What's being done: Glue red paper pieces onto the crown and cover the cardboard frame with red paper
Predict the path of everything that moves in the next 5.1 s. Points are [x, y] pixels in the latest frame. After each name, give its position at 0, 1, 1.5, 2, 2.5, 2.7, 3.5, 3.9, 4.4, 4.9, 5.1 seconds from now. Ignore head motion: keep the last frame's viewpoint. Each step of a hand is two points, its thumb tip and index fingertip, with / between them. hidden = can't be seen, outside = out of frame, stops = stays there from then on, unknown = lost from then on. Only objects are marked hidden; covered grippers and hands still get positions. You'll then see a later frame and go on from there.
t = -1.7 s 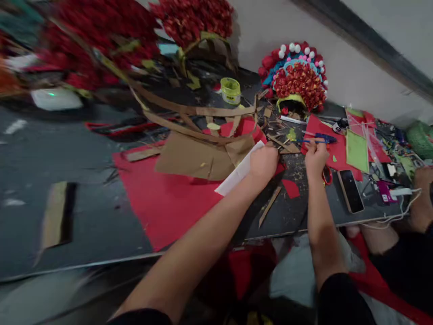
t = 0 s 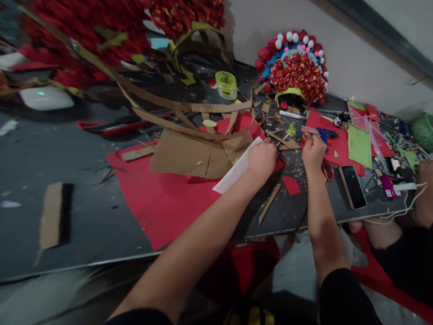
white paper strip: [237, 167] [238, 167] [226, 175] [226, 172] [225, 168] [276, 134] [287, 136] [287, 136] [288, 135] [287, 135] [289, 128]
blue paintbrush: [313, 134] [316, 132] [321, 131] [323, 131] [330, 135] [342, 131] [338, 129] stops
right hand: [308, 132]/[300, 135] [314, 130]/[306, 130] [320, 130]/[309, 130] [324, 128]/[316, 128] [339, 129]/[332, 129] [351, 132]/[343, 131] [345, 131]/[338, 130] stops

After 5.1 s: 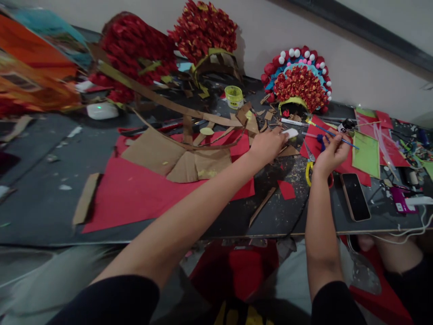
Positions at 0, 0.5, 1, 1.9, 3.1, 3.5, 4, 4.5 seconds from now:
white paper strip: [288, 135] [279, 138] [286, 130] [281, 146] stops
left hand: [285, 140]/[285, 138] [280, 130]/[285, 132] [282, 134]/[283, 134] [279, 141]/[281, 140] [278, 141]/[280, 141] [279, 141]/[280, 141] [279, 140]/[280, 141] [283, 142]/[279, 138]

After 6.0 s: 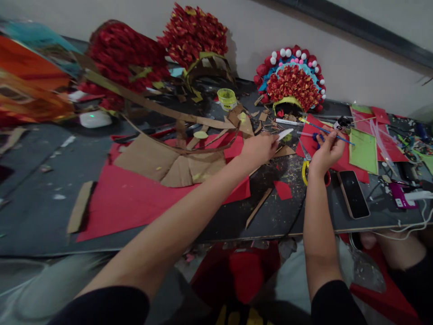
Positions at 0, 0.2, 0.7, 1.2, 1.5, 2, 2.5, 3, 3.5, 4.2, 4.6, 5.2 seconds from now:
white paper strip: [283, 135] [283, 140] [283, 140] [284, 141] [284, 141] [284, 141] [280, 133] [271, 143] [256, 150] [251, 155] [255, 159] [253, 158]
blue paintbrush: [327, 133] [327, 133] [327, 133] [327, 133] [327, 133] [327, 134] [328, 134] [328, 133] [313, 132] [292, 137] [302, 134] [295, 138]
left hand: [277, 143]/[278, 140] [280, 147]/[278, 146] [280, 147]/[278, 147] [281, 147]/[278, 148] [281, 147]/[277, 148] [280, 148]/[278, 148] [276, 137]/[278, 143] [268, 136]/[276, 139] [253, 145]/[263, 147] [247, 149]/[256, 150] [249, 153]/[260, 151] [250, 153]/[259, 153]
right hand: [335, 133]/[330, 132] [336, 133]/[331, 132] [336, 133]/[330, 132] [336, 133]/[329, 132] [336, 133]/[329, 132] [336, 133]/[329, 132] [336, 133]/[330, 132] [336, 133]/[331, 133] [323, 129]/[316, 130] [294, 135]/[288, 137] [308, 133]/[303, 135] [297, 137]/[291, 140]

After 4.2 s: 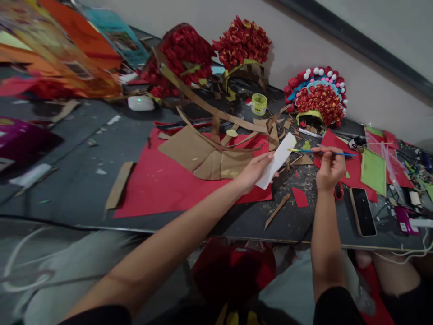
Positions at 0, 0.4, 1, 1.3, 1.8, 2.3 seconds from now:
white paper strip: [277, 161] [280, 164] [278, 164] [278, 164] [265, 156] hidden
blue paintbrush: [323, 153] [332, 151] [325, 154] [325, 154] [346, 149] [342, 148]
left hand: [275, 155]/[281, 156] [277, 158]/[283, 158] [277, 159]/[283, 159] [277, 159]/[284, 159] [260, 151]/[270, 153] unknown
right hand: [327, 151]/[319, 152] [339, 151]/[332, 151] [329, 153]/[320, 154] [328, 153]/[320, 154] [356, 152]/[351, 153] [352, 149]/[347, 151]

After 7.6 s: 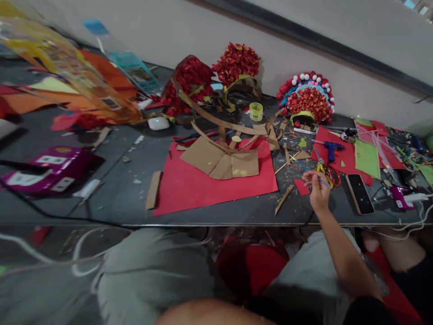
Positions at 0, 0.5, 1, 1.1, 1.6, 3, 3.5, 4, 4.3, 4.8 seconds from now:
blue paintbrush: [318, 181] [324, 176] [339, 168] [345, 167] [317, 177] [318, 199] [330, 181] [332, 181] [319, 184] [311, 188]
small red paper piece: [301, 187] [301, 187] [301, 187] [301, 187] [301, 187] [301, 187] [297, 184] [298, 175] [284, 178] [273, 185]
right hand: [314, 176]/[307, 174] [323, 174]/[315, 172] [350, 171]/[340, 169] [358, 172]/[347, 171] [327, 170]/[322, 176] [321, 202]/[312, 206] [343, 180]/[334, 183] [349, 178]/[340, 182] [335, 181]/[327, 185] [322, 184]/[315, 190]

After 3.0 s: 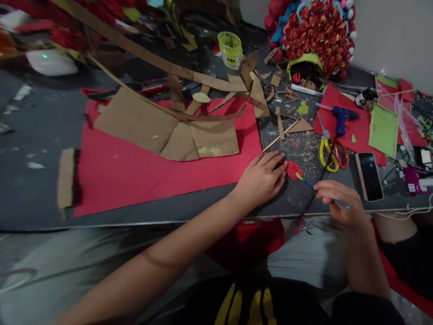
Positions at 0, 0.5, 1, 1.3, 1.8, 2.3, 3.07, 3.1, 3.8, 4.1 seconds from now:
blue paintbrush: [323, 191] [344, 168] [347, 169] [330, 174] [317, 180] [299, 192] [289, 177] [288, 177] [288, 181] [299, 185]
small red paper piece: [294, 171] [295, 170] [299, 167] [268, 181] [246, 189] [243, 176] [225, 172] [225, 172] [230, 181] [236, 180]
left hand: [284, 173]/[287, 166] [287, 168]/[283, 163] [289, 167]/[278, 167] [269, 179]/[256, 180] [261, 187]/[261, 189] [260, 174]/[256, 180] [247, 170]/[242, 172] [245, 169]/[240, 172] [241, 178]/[236, 178] [252, 178]/[247, 181]
right hand: [327, 195]/[314, 201] [364, 169]/[349, 171] [378, 168]/[360, 172] [357, 174]/[342, 177] [335, 177]/[322, 183] [314, 200]/[302, 201] [309, 181]/[300, 185] [307, 181]/[298, 185] [310, 183]/[296, 185] [308, 191]/[295, 193]

